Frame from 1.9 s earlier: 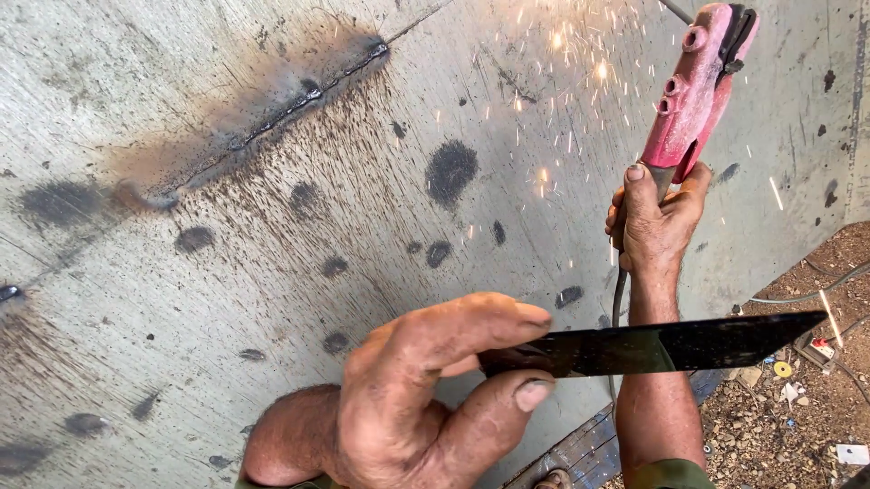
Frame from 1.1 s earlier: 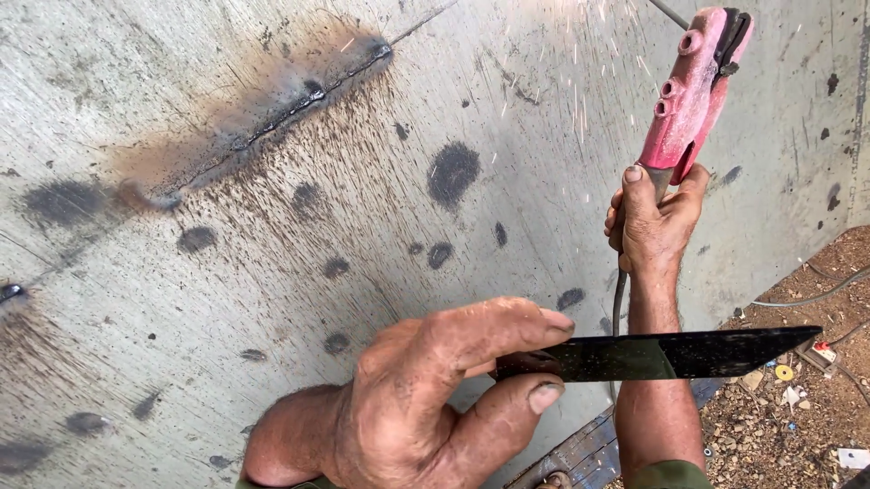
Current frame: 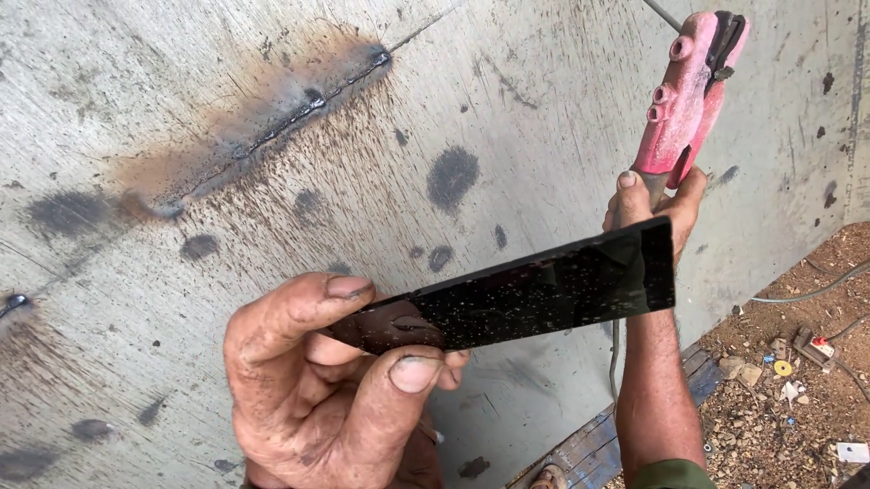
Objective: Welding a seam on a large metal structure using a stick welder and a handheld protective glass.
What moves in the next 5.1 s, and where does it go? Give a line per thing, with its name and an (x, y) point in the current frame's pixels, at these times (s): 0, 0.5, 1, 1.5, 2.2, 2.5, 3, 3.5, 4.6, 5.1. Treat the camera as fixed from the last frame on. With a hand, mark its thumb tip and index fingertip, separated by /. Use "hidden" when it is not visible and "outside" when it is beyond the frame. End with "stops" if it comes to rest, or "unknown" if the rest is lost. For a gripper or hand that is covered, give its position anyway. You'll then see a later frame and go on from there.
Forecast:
dark rectangular welding glass: (510, 299) (632, 334) (598, 309) (637, 327) (593, 314) (631, 341) (602, 312) (621, 328) (633, 340) (569, 309)
left hand: (420, 362)/(341, 309) (536, 371)/(532, 303) (487, 359)/(428, 303) (528, 368)/(511, 300) (475, 370)/(401, 308) (527, 374)/(514, 311) (495, 364)/(451, 298) (511, 370)/(488, 300) (530, 377)/(531, 307) (454, 373)/(374, 314)

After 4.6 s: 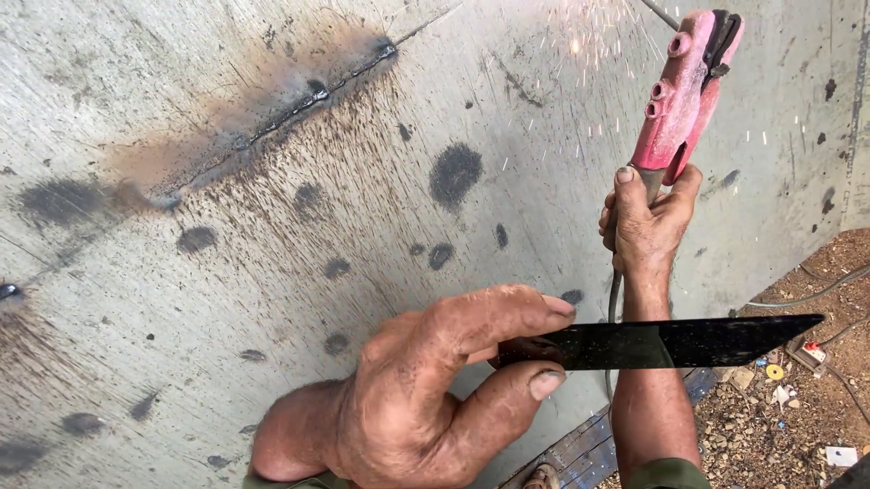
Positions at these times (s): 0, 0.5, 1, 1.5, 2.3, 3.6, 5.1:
dark rectangular welding glass: (652, 344) (588, 311) (646, 352) (590, 315) (592, 313) (616, 325) (608, 302)
left hand: (544, 380)/(546, 308) (467, 375)/(385, 312) (541, 384)/(546, 312) (467, 372)/(396, 308) (468, 369)/(398, 300) (496, 370)/(452, 304) (490, 359)/(439, 292)

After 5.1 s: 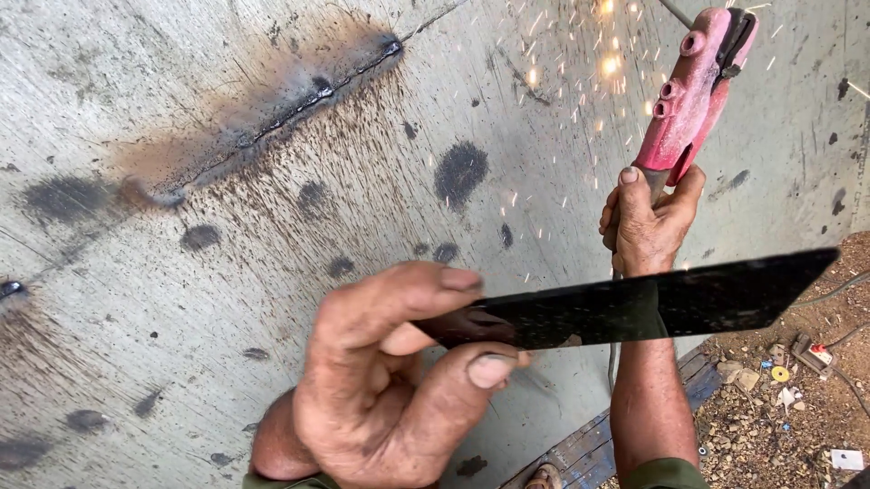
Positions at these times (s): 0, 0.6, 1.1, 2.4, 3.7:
pink electrode holder with welding rod: (677, 125) (669, 123) (672, 122) (665, 123) (732, 197)
dark rectangular welding glass: (621, 308) (651, 342) (603, 298) (639, 326) (473, 245)
left hand: (498, 365)/(446, 296) (549, 374)/(562, 303) (478, 359)/(406, 294) (526, 365)/(514, 293) (431, 282)/(406, 259)
right hand: (633, 170)/(657, 178) (628, 167)/(654, 175) (628, 166)/(652, 173) (623, 166)/(649, 175) (687, 225)/(722, 223)

